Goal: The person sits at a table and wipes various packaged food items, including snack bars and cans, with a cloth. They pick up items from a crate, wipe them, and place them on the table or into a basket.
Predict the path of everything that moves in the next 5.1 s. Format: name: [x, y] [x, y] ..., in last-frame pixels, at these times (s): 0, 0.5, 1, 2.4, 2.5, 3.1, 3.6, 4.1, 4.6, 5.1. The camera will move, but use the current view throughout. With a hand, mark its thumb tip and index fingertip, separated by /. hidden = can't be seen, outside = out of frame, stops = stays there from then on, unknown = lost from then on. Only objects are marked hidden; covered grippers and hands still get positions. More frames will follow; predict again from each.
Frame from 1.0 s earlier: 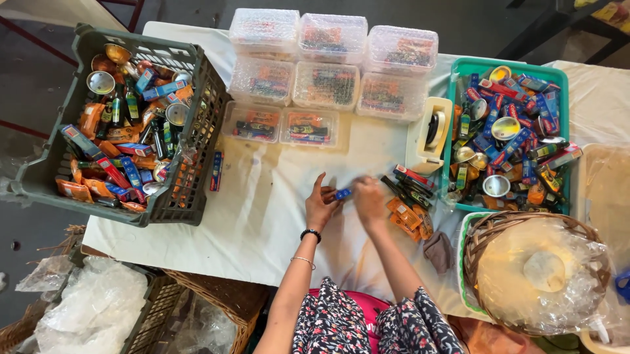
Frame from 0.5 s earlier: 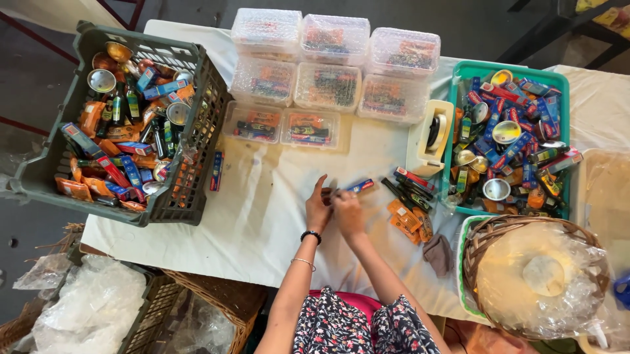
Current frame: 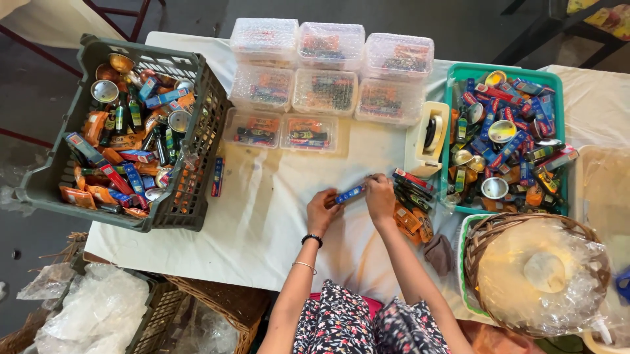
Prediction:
small brown wiping cloth: [369, 182] [369, 187] [330, 203] [328, 204] [327, 204] [327, 201] stops
left hand: [342, 206]/[336, 188] [333, 200]/[337, 195] [333, 205]/[326, 180] [335, 207]/[320, 182] [336, 206]/[320, 181] [337, 207]/[319, 180] [341, 205]/[320, 175] [339, 204]/[318, 175] [337, 202]/[319, 177] [334, 204]/[322, 180]
right hand: [367, 182]/[364, 179] [367, 187]/[365, 185] [338, 203]/[335, 195] [339, 207]/[333, 202] [343, 209]/[333, 203] [337, 204]/[334, 203] [338, 202]/[336, 202] [340, 199]/[336, 198] [379, 182]/[379, 184] [340, 205]/[332, 199]

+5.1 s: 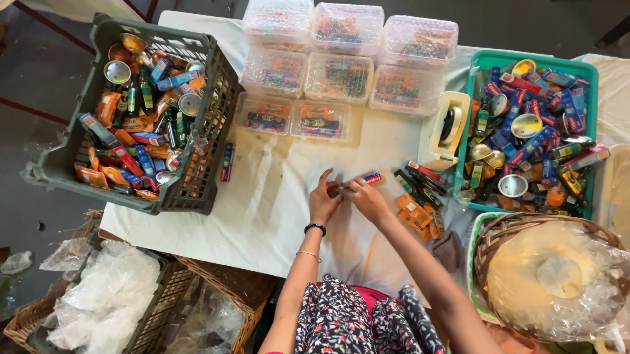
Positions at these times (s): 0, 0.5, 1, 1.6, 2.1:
small brown wiping cloth: [335, 189] [384, 171] [380, 179] [391, 183] [371, 179]
left hand: [343, 195]/[332, 170] [344, 193]/[339, 176] [345, 192]/[338, 182] [354, 189]/[345, 170] [369, 181]/[348, 153]
right hand: [349, 196]/[341, 190] [387, 170]/[384, 164] [380, 177]/[381, 167] [392, 178]/[391, 169] [365, 177]/[366, 169]

